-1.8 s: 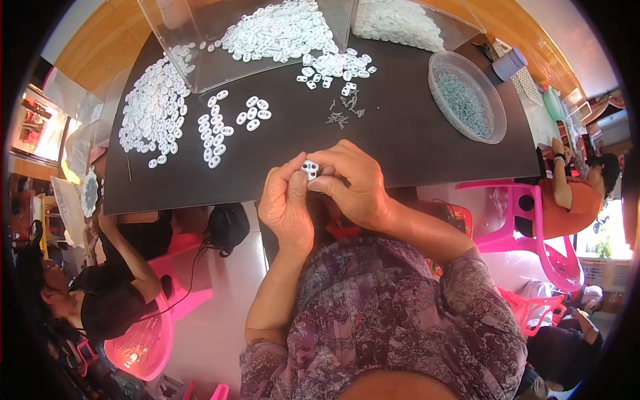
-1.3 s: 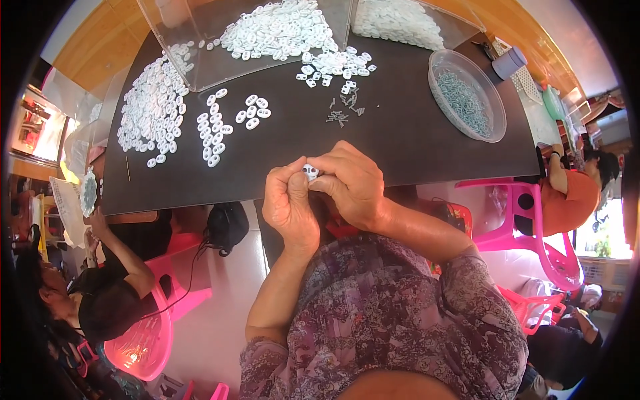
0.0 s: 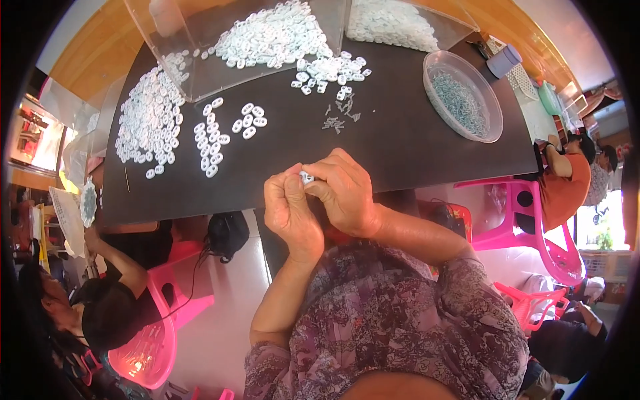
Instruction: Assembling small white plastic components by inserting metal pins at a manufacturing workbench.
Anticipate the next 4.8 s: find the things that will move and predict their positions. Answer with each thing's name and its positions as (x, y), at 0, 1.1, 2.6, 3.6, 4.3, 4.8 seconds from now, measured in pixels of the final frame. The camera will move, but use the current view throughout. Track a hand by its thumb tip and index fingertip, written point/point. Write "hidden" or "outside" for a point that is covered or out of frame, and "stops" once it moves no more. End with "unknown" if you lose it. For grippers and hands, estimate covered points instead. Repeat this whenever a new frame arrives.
small white two-hole plastic piece: hidden hidden hidden (314, 154) (315, 161) (312, 170)
left hand: (290, 178)/(300, 174) (317, 131)/(316, 128) (287, 85)/(282, 84) (316, 154)/(317, 154) (316, 161)/(317, 162) (313, 169)/(313, 169)
right hand: (311, 182)/(309, 173) outside (349, 118)/(352, 117) (329, 157)/(330, 154) (327, 164)/(328, 160) (323, 170)/(326, 172)

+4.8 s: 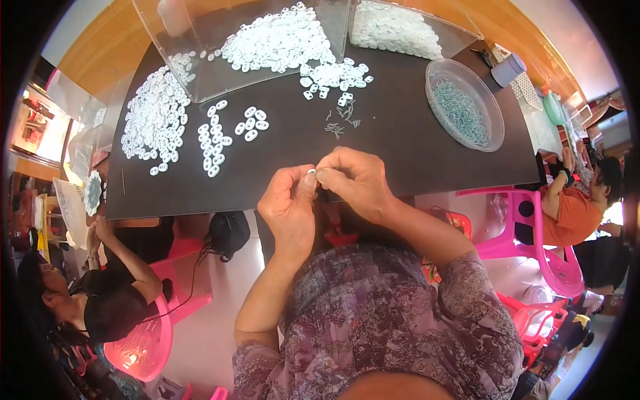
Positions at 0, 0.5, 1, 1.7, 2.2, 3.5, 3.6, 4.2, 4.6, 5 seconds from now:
small white two-hole plastic piece: (311, 173) (305, 167) (306, 167) (303, 158) (302, 160) (305, 160) stops
white plastic two-part assembly: hidden hidden hidden hidden (309, 91) (225, 112) (225, 112) (225, 112) (228, 114) (254, 112)
left hand: (313, 172)/(312, 172) (305, 167)/(309, 166) (306, 167)/(309, 166) (303, 159)/(305, 156) (303, 161)/(304, 158) (304, 161)/(304, 157) (304, 161)/(304, 157) (312, 164)/(311, 159) stops
right hand: (322, 174)/(325, 175) (322, 167)/(320, 168) (318, 165)/(321, 165) (307, 85)/(313, 82) (313, 84)/(314, 93) (312, 105)/(310, 97) (308, 103)/(303, 95) (230, 107)/(221, 107) (236, 107)/(234, 108) (263, 111)/(264, 104)

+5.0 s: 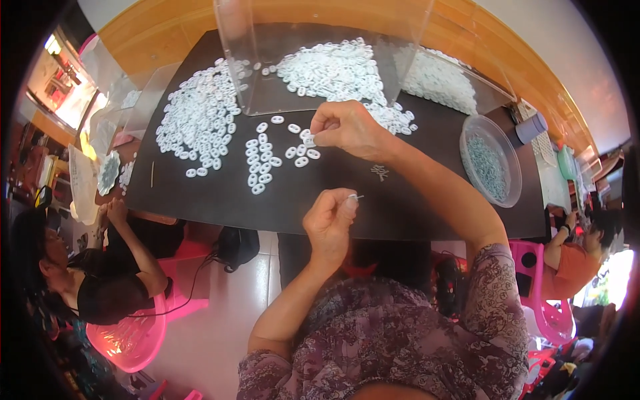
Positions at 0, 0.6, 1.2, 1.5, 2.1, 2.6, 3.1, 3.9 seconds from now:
white plastic two-part assembly: (310, 141) (486, 50) hidden hidden hidden hidden hidden hidden
small white two-hole plastic piece: hidden hidden hidden hidden hidden hidden (378, 124) (370, 195)
right hand: (316, 141)/(318, 134) (491, 55)/(491, 52) (495, 23)/(496, 29) (381, 122)/(378, 117) (362, 133)/(356, 125) (393, 130)/(392, 123) (385, 128)/(384, 126) (377, 191)/(370, 189)

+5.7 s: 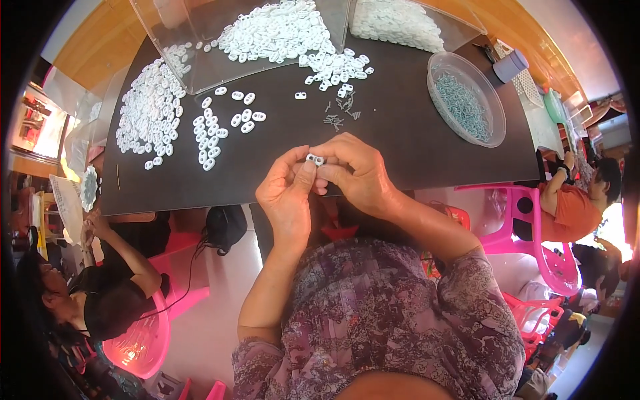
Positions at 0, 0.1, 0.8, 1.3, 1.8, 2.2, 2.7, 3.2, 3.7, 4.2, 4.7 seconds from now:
small white two-hole plastic piece: (311, 159) (311, 160) (319, 163) (316, 169) (311, 172) (314, 173) (400, 37) hidden hidden hidden hidden
small white two-hole plastic piece: (300, 95) (300, 95) (300, 95) (300, 95) (300, 95) (300, 95) (300, 95) (300, 95) (300, 95) (300, 95) (302, 108)
small white two-hole plastic piece: (319, 161) (320, 163) (324, 168) (322, 173) (316, 177) (319, 176) (402, 39) hidden hidden hidden hidden
left hand: (310, 161)/(311, 150) (310, 162)/(310, 150) (313, 166)/(314, 156) (308, 173)/(308, 163) (301, 175)/(303, 169) (303, 170)/(307, 169) (302, 129)/(299, 121) (322, 110)/(312, 110) (319, 107)/(316, 113) (320, 117)/(327, 122) (295, 100)/(295, 94)
right hand: (324, 168)/(319, 156) (325, 172)/(318, 156) (327, 177)/(326, 159) (323, 180)/(321, 160) (318, 180)/(318, 164) (318, 179)/(322, 164) (406, 45)/(408, 32) outside (347, 97)/(341, 88) (332, 121)/(335, 117) (353, 100)/(353, 101)

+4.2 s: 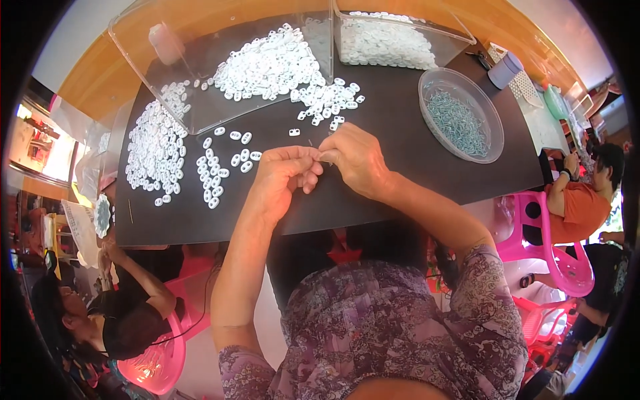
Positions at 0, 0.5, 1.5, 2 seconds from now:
small white two-hole plastic piece: (294, 132) (296, 146) (302, 176) (305, 187)
left hand: (313, 153)/(320, 158) (291, 135)/(290, 129) (306, 176)/(305, 173) (308, 186)/(309, 184)
right hand: (325, 155)/(328, 151) (344, 134)/(344, 134) (321, 169)/(318, 171) (320, 180)/(319, 183)

